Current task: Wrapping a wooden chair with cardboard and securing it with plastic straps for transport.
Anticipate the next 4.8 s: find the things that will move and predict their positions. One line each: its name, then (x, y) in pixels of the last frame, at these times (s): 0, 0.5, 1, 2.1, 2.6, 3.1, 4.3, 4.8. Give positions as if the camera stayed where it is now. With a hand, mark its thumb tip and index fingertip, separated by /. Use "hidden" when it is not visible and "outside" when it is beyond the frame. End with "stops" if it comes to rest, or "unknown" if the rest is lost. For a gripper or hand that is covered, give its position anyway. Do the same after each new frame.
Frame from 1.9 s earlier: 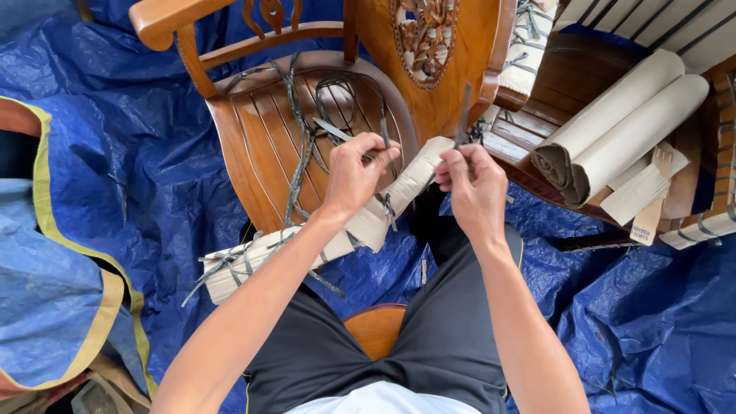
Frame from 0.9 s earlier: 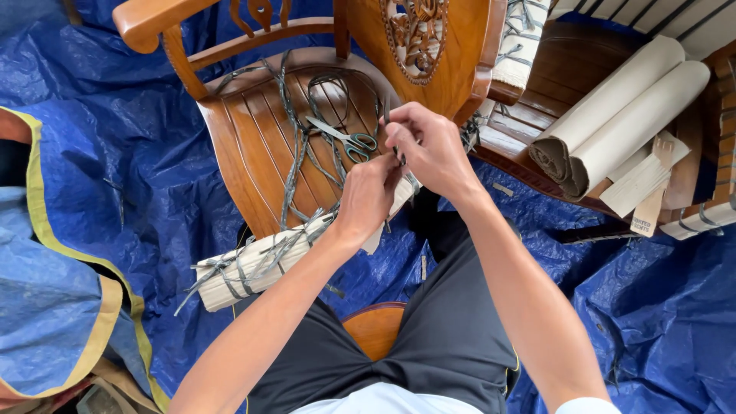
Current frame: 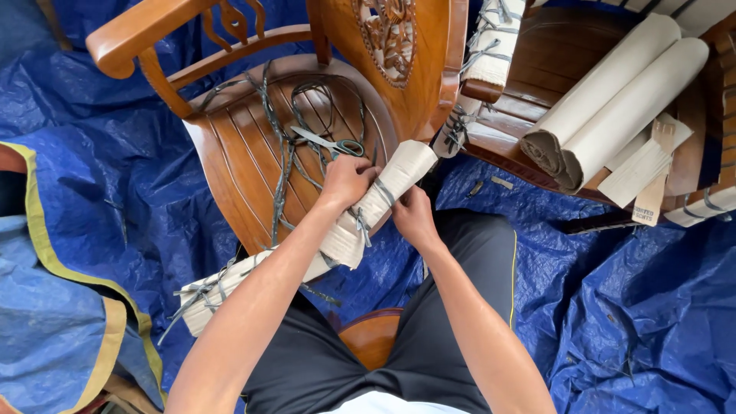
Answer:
short grey plastic strap: (383, 191) (386, 189) (394, 187) (413, 192) (419, 196) (408, 185) (403, 185) (410, 181)
left hand: (380, 169)/(376, 169) (360, 141)/(366, 148) (400, 198)/(403, 181) (376, 150)/(385, 155) (417, 190)/(411, 185) (400, 176)/(405, 186) (393, 160)/(391, 166) (401, 178)/(400, 172)
right hand: (389, 193)/(387, 185) (415, 233)/(409, 240) (407, 178)/(406, 182) (441, 204)/(436, 211) (416, 195)/(411, 184) (414, 190)/(412, 187) (415, 197)/(417, 194) (416, 184)/(421, 188)

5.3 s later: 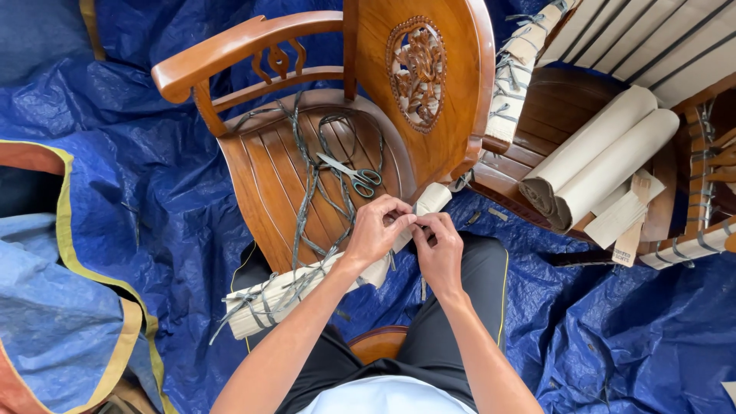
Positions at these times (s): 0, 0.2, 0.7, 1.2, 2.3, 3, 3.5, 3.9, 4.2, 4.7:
short grey plastic strap: (414, 221) (412, 218) (408, 220) (420, 215) (412, 216) (413, 215) (411, 215) (410, 212) (413, 219) (394, 207)
left hand: (412, 219)/(408, 214) (404, 219)/(407, 205) (403, 227)/(398, 224) (416, 221)/(419, 208) (411, 222)/(410, 213) (410, 220)/(402, 208) (411, 228)/(406, 219) (410, 225)/(405, 216) (406, 228)/(402, 221) (387, 220)/(382, 212)
right hand: (413, 226)/(416, 220) (417, 222)/(418, 220) (416, 217)/(416, 213) (418, 220)/(418, 217) (420, 212)/(422, 216) (419, 221)/(421, 221) (417, 216)/(418, 225) (415, 212)/(417, 213) (419, 208)/(422, 212) (462, 257)/(468, 255)

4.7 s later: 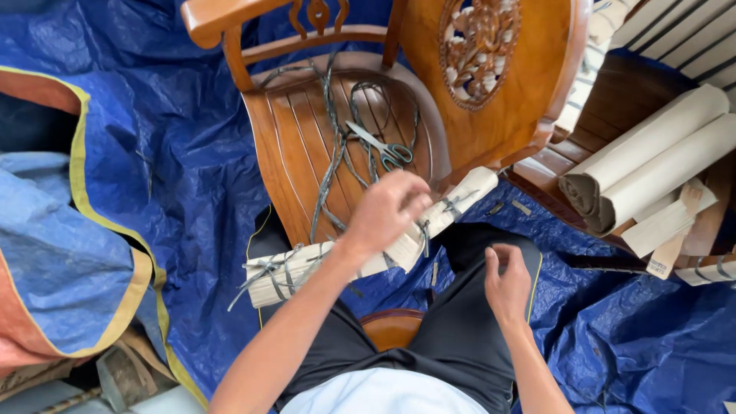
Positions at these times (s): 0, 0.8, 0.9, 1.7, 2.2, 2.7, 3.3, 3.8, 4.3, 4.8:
long tangled grey plastic strapping: (340, 144) (338, 154) (338, 153) (304, 158) (319, 131) (310, 126) (291, 135) (275, 131) (305, 137) (277, 125)
left hand: (426, 202)/(421, 194) (362, 223)/(360, 217) (365, 209)/(361, 207) (317, 108)/(328, 102) (319, 176)/(318, 170) (288, 99)/(290, 90) (194, 37)/(211, 66) (192, 34)/(219, 52) (247, 80)/(256, 64) (206, 115)/(210, 105)
right hand: (491, 250)/(497, 249) (503, 263)/(500, 263) (500, 262)/(497, 263) (345, 145)/(349, 111) (422, 74)/(411, 93) (412, 80)/(403, 98) (364, 133)/(363, 126) (347, 138)/(336, 124) (364, 131)/(365, 133) (408, 159)/(411, 151)

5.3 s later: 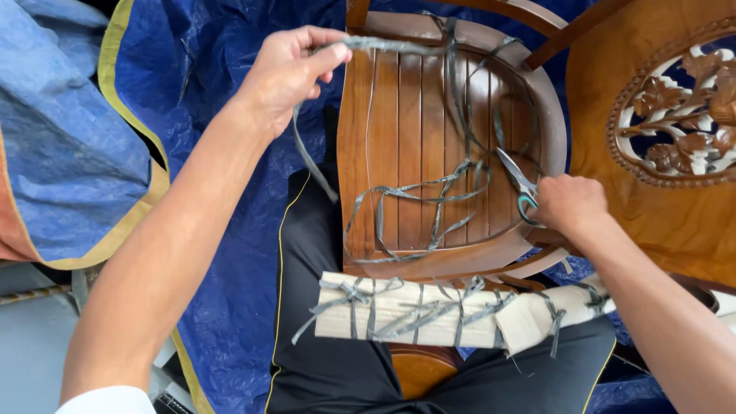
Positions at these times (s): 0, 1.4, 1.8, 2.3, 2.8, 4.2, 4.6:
scissors with teal and black handles: (526, 187) (535, 222) (492, 176) (458, 197) (462, 203) (458, 202) (504, 246)
long tangled grey plastic strapping: (466, 161) (464, 311) (473, 259) (548, 285) stops
cut length of grey plastic strap: (297, 127) (330, 154) (327, 157) (433, 129) (502, 183) (481, 199) (482, 187)
left hand: (344, 52)/(350, 42) (416, 57)/(418, 64) (395, 74)/(395, 78) (445, 116)/(459, 99) (506, 176)/(506, 161) (483, 219)/(477, 217) (495, 222)/(484, 221)
right hand: (532, 212)/(553, 206) (529, 188)/(463, 226) (469, 183)/(463, 204) (470, 212)/(480, 206) (469, 216)/(479, 221) (476, 208)/(479, 206) (508, 173)/(484, 172)

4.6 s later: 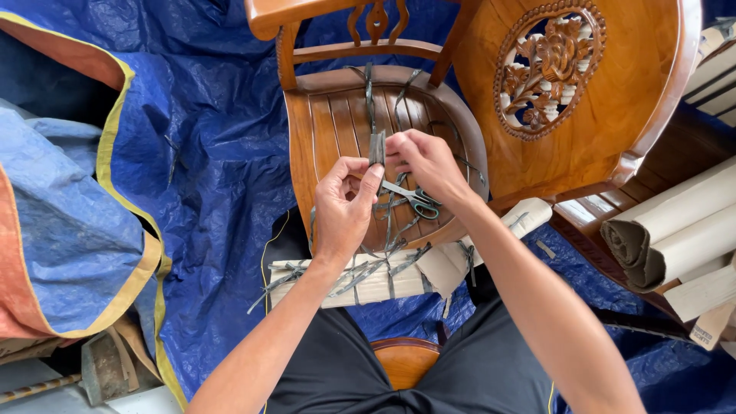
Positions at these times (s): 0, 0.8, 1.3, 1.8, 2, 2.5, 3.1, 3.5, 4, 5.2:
cut length of grey plastic strap: (377, 155) (497, 217) (533, 232) (523, 236) (467, 218) (278, 200) (454, 273) stops
thin grey plastic strap strip: hidden hidden hidden (563, 236) (585, 288) (644, 409) (511, 389) stops
left hand: (380, 170)/(378, 174) (490, 239)/(488, 228) (526, 256)/(521, 245) (511, 246)/(513, 244) (443, 195)/(449, 203) (229, 144)/(233, 147) (454, 287)/(441, 237) (453, 288)/(442, 243) (458, 297)/(443, 259) (458, 301)/(441, 261)
right hand: (399, 143)/(388, 150) (498, 237)/(495, 225) (542, 247)/(534, 239) (563, 257)/(549, 256) (667, 281)/(649, 287) outside (457, 263)/(448, 267) (451, 260)/(447, 255) (450, 258)/(442, 262) (458, 259)/(453, 257)

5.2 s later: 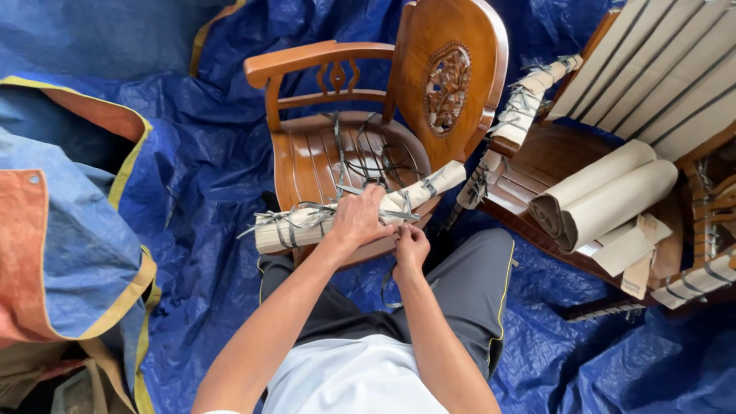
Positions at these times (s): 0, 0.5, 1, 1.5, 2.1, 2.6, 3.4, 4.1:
cut length of grey plastic strap: (400, 221) (395, 231) (401, 225) (401, 233) (395, 227) (394, 230) (385, 169) (379, 231)
left hand: (393, 226)/(377, 196) (398, 223)/(378, 198) (386, 193)/(384, 188) (384, 192)/(383, 185) (389, 193)/(384, 193) (381, 175)/(380, 179) stops
right hand: (405, 224)/(402, 224) (399, 222)/(396, 223) (403, 216)/(399, 219) (400, 211)/(398, 218) (395, 209)/(393, 214) (401, 211)/(398, 210) (558, 173)/(560, 181) (392, 224)/(387, 227)

